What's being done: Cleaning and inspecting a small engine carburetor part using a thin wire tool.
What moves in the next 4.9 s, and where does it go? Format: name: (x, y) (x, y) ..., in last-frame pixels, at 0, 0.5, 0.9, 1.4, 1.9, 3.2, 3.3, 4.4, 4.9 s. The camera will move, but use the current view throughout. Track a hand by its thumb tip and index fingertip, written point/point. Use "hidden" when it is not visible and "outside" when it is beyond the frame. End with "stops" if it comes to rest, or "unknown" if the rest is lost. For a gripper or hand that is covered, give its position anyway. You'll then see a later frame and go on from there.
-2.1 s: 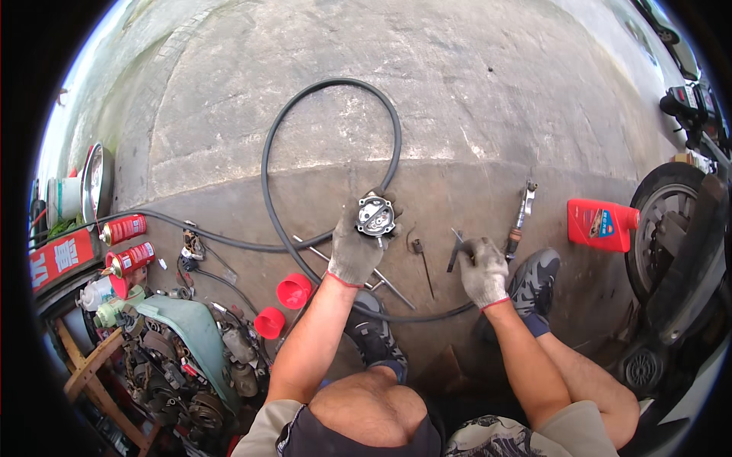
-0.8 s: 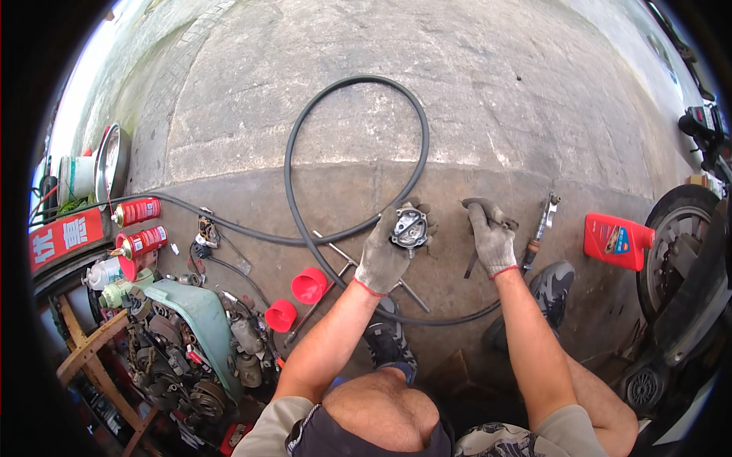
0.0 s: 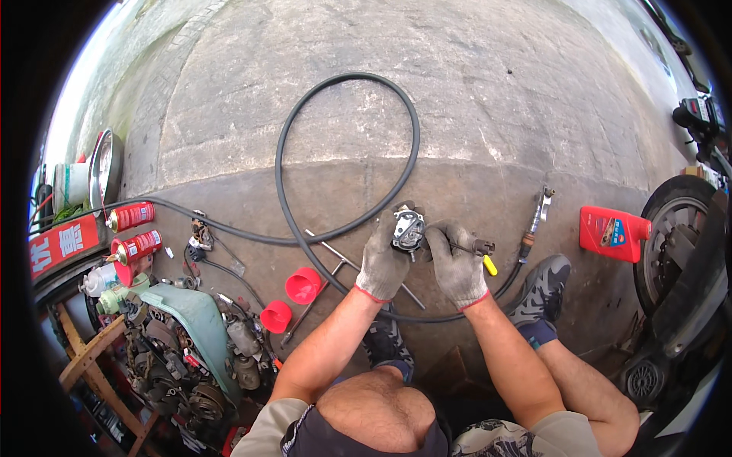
thin metal rod tool with socket end: (460, 244) (462, 241) (466, 240) (473, 237) (470, 243) (473, 239) (472, 239) (479, 249) (474, 251)
left hand: (382, 213)/(409, 206) (381, 210)/(414, 204) (389, 214)/(419, 207) (385, 210)/(422, 209) (388, 211)/(427, 211) (404, 212)/(429, 207) (403, 212)/(427, 207) (393, 209)/(427, 210) (387, 208)/(421, 210)
right hand: (428, 241)/(423, 236) (431, 243)/(424, 232) (436, 244)/(428, 233) (434, 239)/(429, 236) (437, 239)/(431, 237) (442, 241)/(437, 233) (440, 241)/(436, 233) (452, 242)/(444, 242) (445, 243)/(440, 243)

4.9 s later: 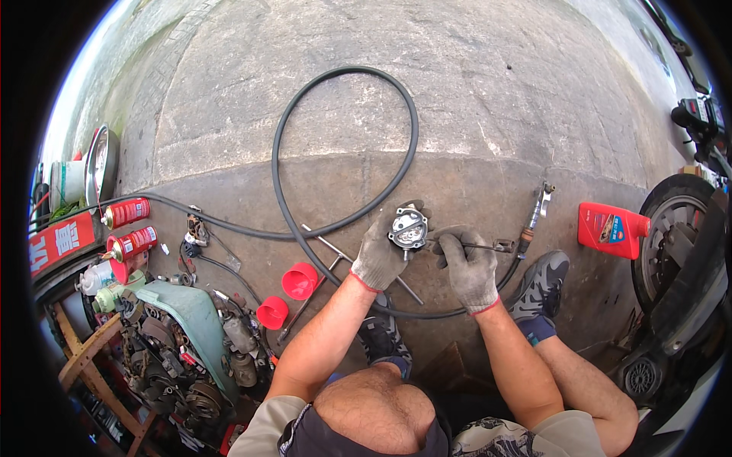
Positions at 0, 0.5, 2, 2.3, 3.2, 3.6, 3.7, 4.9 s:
round silver carburetor part: (408, 230) (407, 230) (416, 234) (416, 234) (416, 233) (418, 232) (419, 232) (418, 242)
thin metal rod tool with socket end: (474, 246) (473, 245) hidden (478, 242) (472, 246) (460, 247) (460, 248) (463, 234)
left hand: (385, 203)/(419, 205) (378, 202)/(421, 205) (389, 203)/(428, 211) (391, 203)/(430, 211) (389, 208)/(426, 210) (395, 211)/(426, 212) (396, 212)/(426, 211) (398, 210)/(437, 219)

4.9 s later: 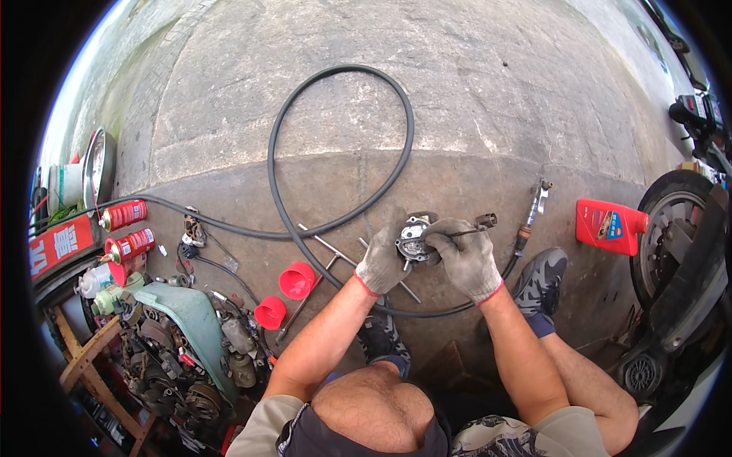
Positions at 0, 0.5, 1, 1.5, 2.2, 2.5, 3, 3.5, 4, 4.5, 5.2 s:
thin metal rod tool with socket end: (460, 232) (471, 234) (473, 242) (472, 243) (473, 253) (472, 253) (493, 245) (469, 253) (459, 255) stops
left hand: (394, 208)/(433, 217) (392, 209)/(424, 209) (385, 207)/(424, 211) (383, 208)/(425, 214) (388, 207)/(427, 210) (391, 209)/(428, 211) (378, 207)/(422, 210) (381, 209)/(431, 220) (379, 211)/(428, 225) (387, 212)/(433, 232) (388, 213)/(435, 230)
right hand: (432, 238)/(429, 237) (443, 237)/(439, 234) (443, 241)/(440, 237) (442, 241)/(437, 240) (446, 247)/(439, 244) (442, 248)/(438, 245) (466, 235)/(459, 234) (432, 250)/(431, 242) (423, 254)/(421, 249) (421, 247)/(422, 242) (426, 249)/(426, 243)

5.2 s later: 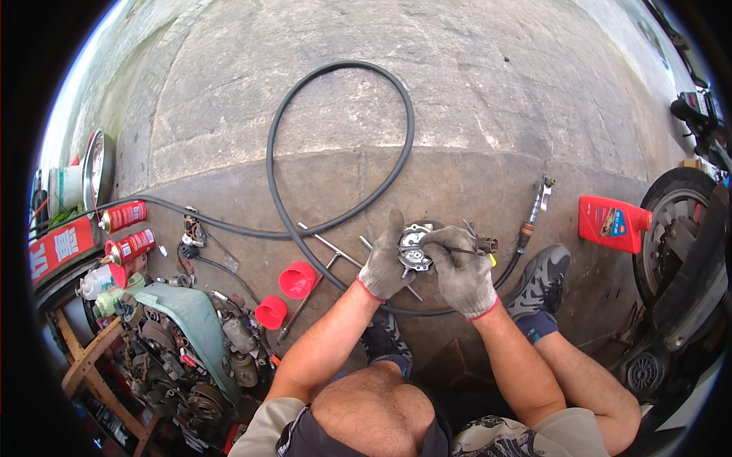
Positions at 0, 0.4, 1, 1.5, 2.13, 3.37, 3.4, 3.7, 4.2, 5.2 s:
round silver carburetor part: (415, 248) (418, 248) (425, 244) (425, 242) (428, 241) (428, 241) (428, 241) (430, 242) (429, 241) (422, 240)
left hand: (389, 211)/(437, 228) (394, 209)/(439, 226) (402, 211)/(439, 222) (403, 210)/(439, 219) (419, 217)/(439, 220) (412, 212)/(438, 219) (411, 212)/(438, 219) (418, 213)/(442, 220) (412, 213)/(439, 220) (400, 210)/(437, 218)
right hand: (428, 247)/(427, 241) (429, 246)/(428, 242) (441, 245)/(440, 240) (441, 245)/(440, 239) (442, 245)/(440, 241) (443, 242)/(445, 238) (442, 242)/(444, 238) (440, 242)/(443, 240) (441, 242)/(444, 239) (438, 243)/(438, 238)

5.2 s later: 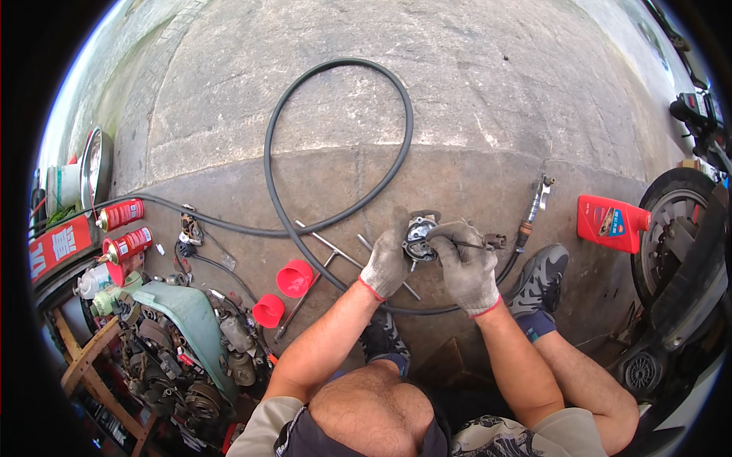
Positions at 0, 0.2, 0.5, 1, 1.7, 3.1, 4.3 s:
round silver carburetor part: (420, 239) (419, 239) (418, 239) (408, 231) (407, 227) (431, 224) (426, 226)
thin metal rod tool with socket end: (467, 244) (467, 245) (467, 242) (498, 238) (487, 239) (470, 219) (465, 219)
left hand: (398, 209)/(434, 216) (397, 210)/(434, 217) (394, 207)/(434, 218) (373, 201)/(424, 206) (372, 199)/(419, 202) (413, 216)/(423, 203) (402, 214)/(417, 207)
right hand: (436, 242)/(436, 236) (435, 240)/(434, 236) (435, 240)/(434, 236) (469, 233)/(465, 230) (464, 239)/(458, 240) (452, 228)/(445, 220) (446, 233)/(441, 225)

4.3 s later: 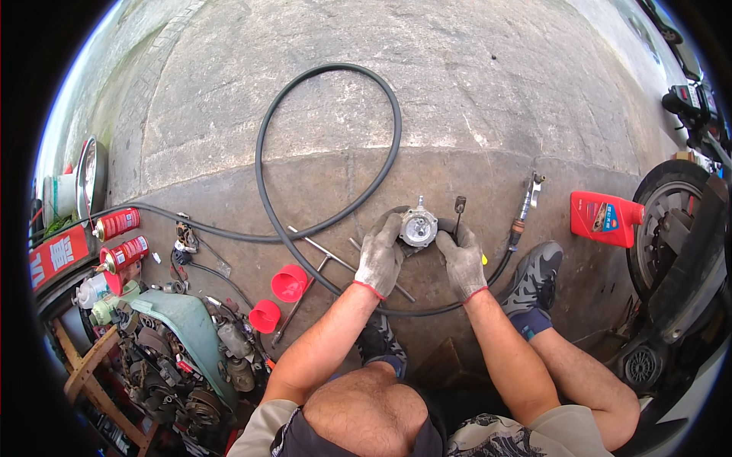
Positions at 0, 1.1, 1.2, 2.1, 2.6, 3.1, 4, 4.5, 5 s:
round silver carburetor part: (419, 227) (420, 227) (420, 227) (415, 232) (418, 231) (418, 233) (396, 216) stops
thin metal rod tool with socket end: (457, 219) (458, 221) (458, 221) (451, 221) (453, 221) (454, 220) (432, 261) stops
left hand: (395, 216)/(409, 209) (399, 217)/(412, 210) (402, 218)/(414, 210) (393, 217)/(409, 217) (395, 218)/(412, 216) (399, 218)/(415, 217) (375, 203)/(392, 199) stops
right hand: (439, 234)/(434, 226) (439, 235)/(435, 226) (440, 235)/(435, 226) (437, 235)/(435, 228) (440, 236)/(435, 229) (441, 235)/(438, 229) (527, 213)/(529, 204) (547, 213)/(552, 206) (523, 204)/(532, 207)

